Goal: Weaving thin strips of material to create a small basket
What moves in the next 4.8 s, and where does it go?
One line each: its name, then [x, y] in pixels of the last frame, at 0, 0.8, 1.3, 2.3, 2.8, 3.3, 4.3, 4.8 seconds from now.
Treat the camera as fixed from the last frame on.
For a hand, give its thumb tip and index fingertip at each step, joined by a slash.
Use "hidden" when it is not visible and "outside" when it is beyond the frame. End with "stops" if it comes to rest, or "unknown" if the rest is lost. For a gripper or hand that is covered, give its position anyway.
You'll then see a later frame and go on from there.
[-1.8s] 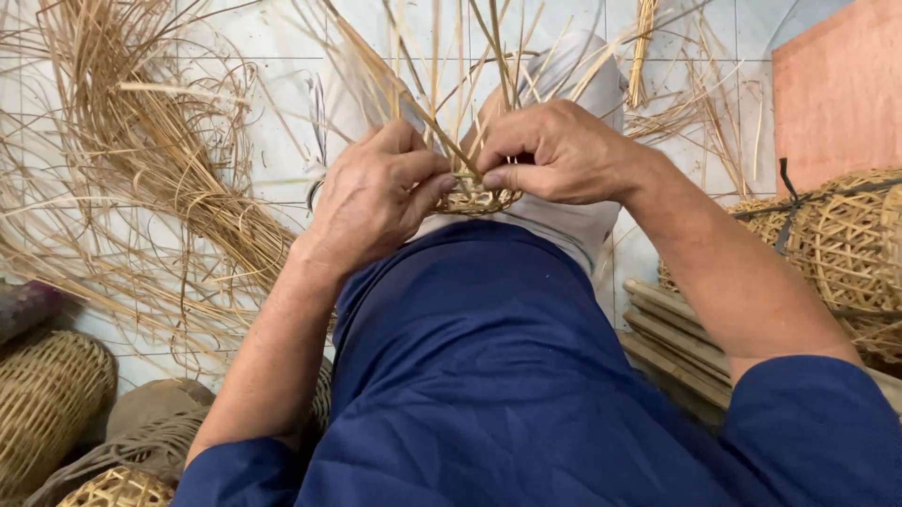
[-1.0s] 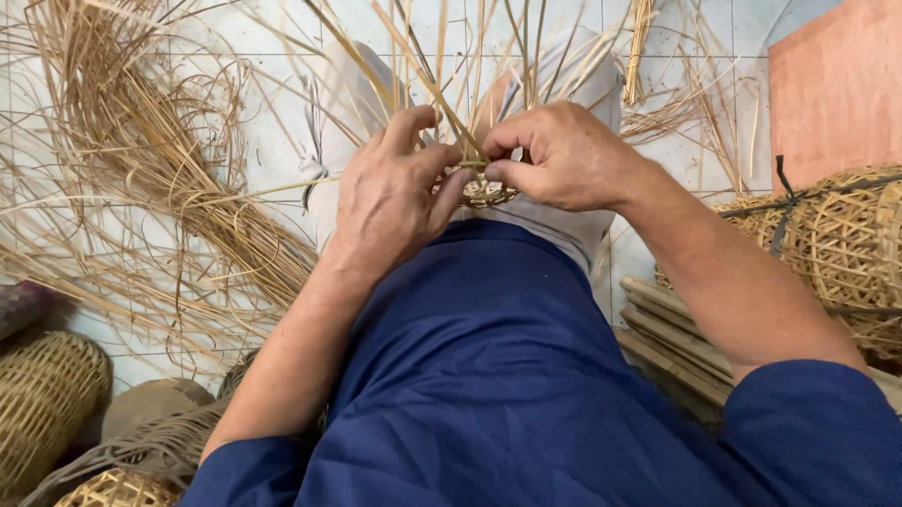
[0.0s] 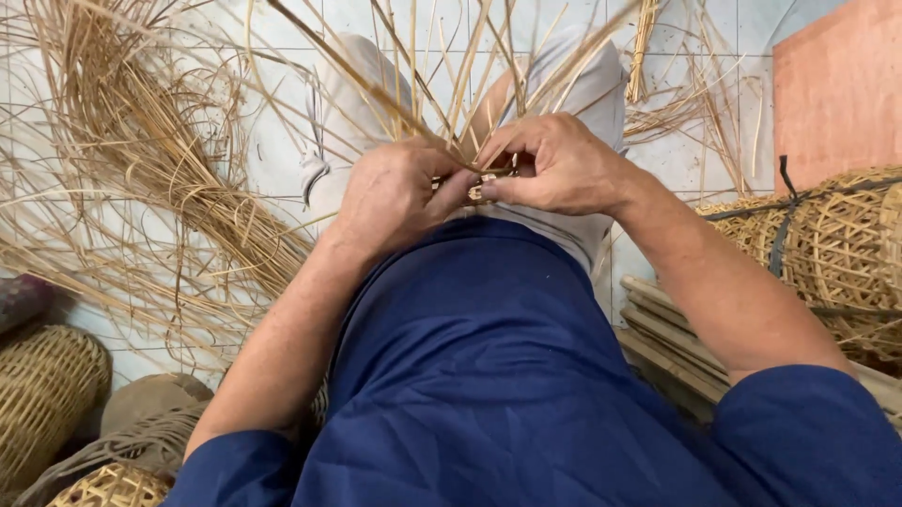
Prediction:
small partly woven bamboo basket: [476, 183] [475, 181] [471, 182] [475, 181] [477, 173] [475, 177] [446, 169] [456, 174]
left hand: [474, 174]/[469, 181] [470, 156]/[459, 158] [476, 178]/[466, 171] [469, 180]/[480, 168] [463, 163]/[470, 164] [467, 162]/[468, 164] [438, 143]/[446, 101] [448, 152]/[454, 83]
right hand: [481, 184]/[471, 181] [488, 161]/[496, 175] [484, 160]/[491, 173] [481, 157]/[489, 130] [534, 109]/[505, 77] [489, 133]/[480, 120] [477, 136]/[449, 133] [483, 159]/[481, 158]

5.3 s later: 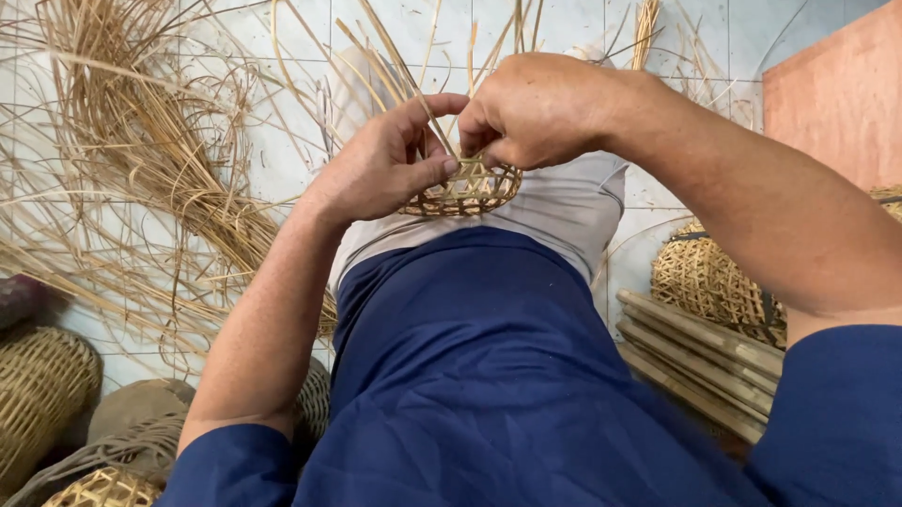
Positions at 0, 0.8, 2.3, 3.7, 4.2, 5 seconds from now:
left hand: [456, 169]/[466, 108] [452, 173]/[454, 132] [447, 180]/[458, 121] [456, 144]/[477, 135] [449, 126]/[411, 126] [301, 227]/[299, 197]
right hand: [493, 160]/[471, 163] [474, 152]/[454, 162] [492, 173]/[494, 177] [484, 165]/[475, 171] [481, 182]/[474, 184] [498, 180]/[486, 182]

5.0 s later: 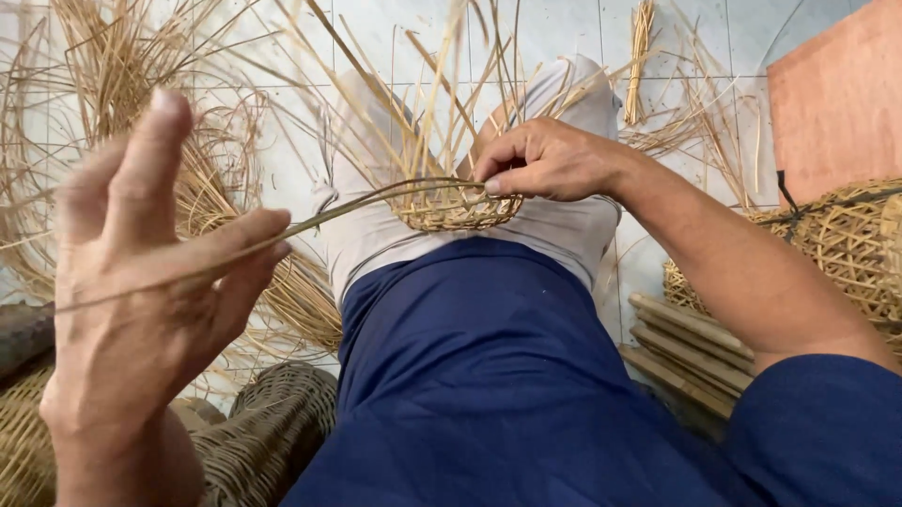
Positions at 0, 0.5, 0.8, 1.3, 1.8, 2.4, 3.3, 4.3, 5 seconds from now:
right hand: [488, 191]/[477, 193] [491, 186]/[488, 193] [491, 202]/[485, 197] [493, 197]/[500, 185] [485, 185]/[486, 191] [475, 200]/[499, 194] [487, 190]/[491, 187] [446, 151]/[475, 156] outside/[643, 12]

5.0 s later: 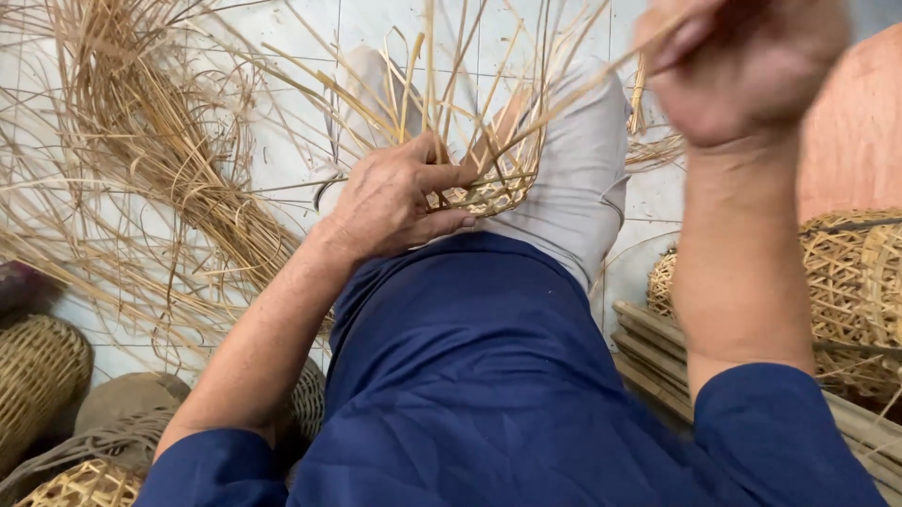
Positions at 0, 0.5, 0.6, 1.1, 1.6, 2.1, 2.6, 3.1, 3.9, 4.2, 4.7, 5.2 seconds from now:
small partly woven bamboo basket: [486, 187] [481, 190] [475, 200] [471, 203] [492, 208] [493, 209] [498, 208] [495, 208] [486, 208] [484, 209] [491, 210] [492, 204]
left hand: [472, 217]/[476, 176] [472, 219]/[477, 176] [468, 224]/[475, 183] [463, 205]/[469, 152] [481, 224]/[483, 175] [473, 229]/[486, 175] [476, 232]/[488, 175] [473, 234]/[487, 178] [480, 226]/[484, 151] [484, 229]/[487, 148] [488, 216]/[484, 141] [437, 184]/[454, 157]
right hand: outside/[694, 21] [496, 186]/[494, 158] [499, 175]/[499, 157] [494, 161]/[493, 147] [512, 167]/[522, 144] [509, 167]/[507, 173] [528, 167]/[495, 180] [510, 157]/[514, 173] [518, 175]/[488, 174] [509, 196]/[492, 187] [509, 181]/[515, 181] [501, 179]/[498, 184]

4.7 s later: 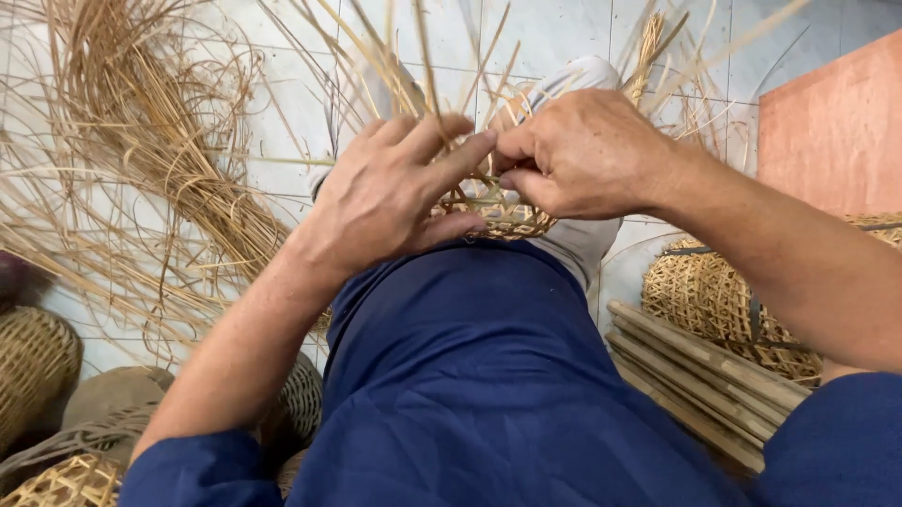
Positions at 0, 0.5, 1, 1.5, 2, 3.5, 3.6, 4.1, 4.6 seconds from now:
small partly woven bamboo basket: [493, 208] [494, 203] [486, 207] [482, 187] [477, 216] [496, 224] [496, 223] [498, 219] [506, 222]
left hand: [490, 215]/[488, 139] [439, 181]/[458, 154] [462, 150]/[448, 156] [467, 124]/[462, 128] [513, 80]/[433, 19] [499, 255]/[465, 179] [496, 248]/[475, 175] [501, 232]/[486, 171] [494, 233]/[497, 172]
right hand: [512, 179]/[517, 180] [504, 178]/[500, 182] [504, 184]/[505, 183] [500, 173]/[516, 171] [515, 194]/[509, 200] [522, 202]/[509, 206] [522, 201]/[509, 205] [515, 223]/[518, 195] [522, 195]/[518, 201]

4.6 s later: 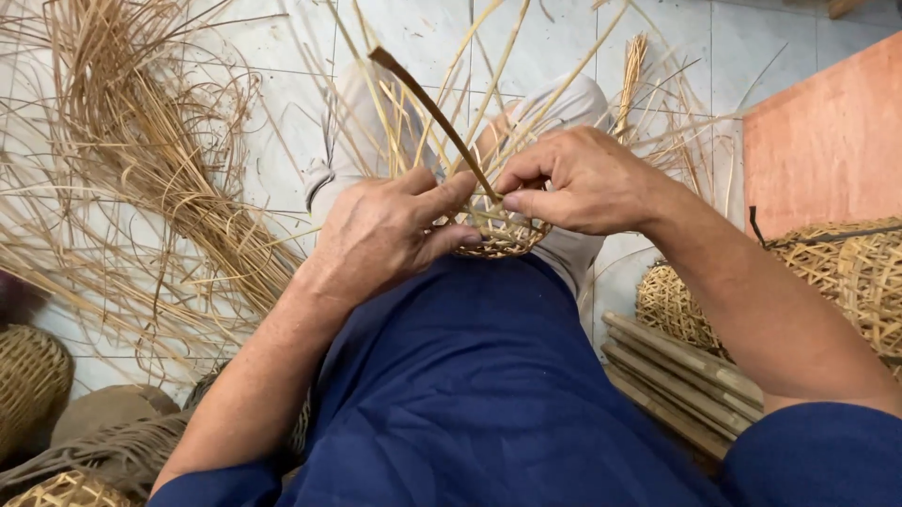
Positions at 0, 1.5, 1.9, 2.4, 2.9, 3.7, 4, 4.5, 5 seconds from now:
small partly woven bamboo basket: [490, 225] [492, 234] [494, 238] [491, 238] [494, 234] [497, 231] [495, 232] [491, 237] [488, 244]
left hand: [478, 236]/[480, 178] [481, 249]/[484, 194] [480, 251]/[486, 194] [486, 256]/[493, 202] [480, 215]/[489, 205] [469, 210]/[474, 204] [468, 210]/[471, 203] [470, 215]/[476, 202] [463, 222]/[469, 212]
right hand: [505, 199]/[502, 206] [506, 210]/[494, 220] [480, 211]/[490, 223] [492, 205]/[502, 211] [496, 206]/[495, 207] [522, 194]/[544, 87] [631, 160]/[648, 144] [502, 189]/[484, 197] [504, 206]/[507, 216]

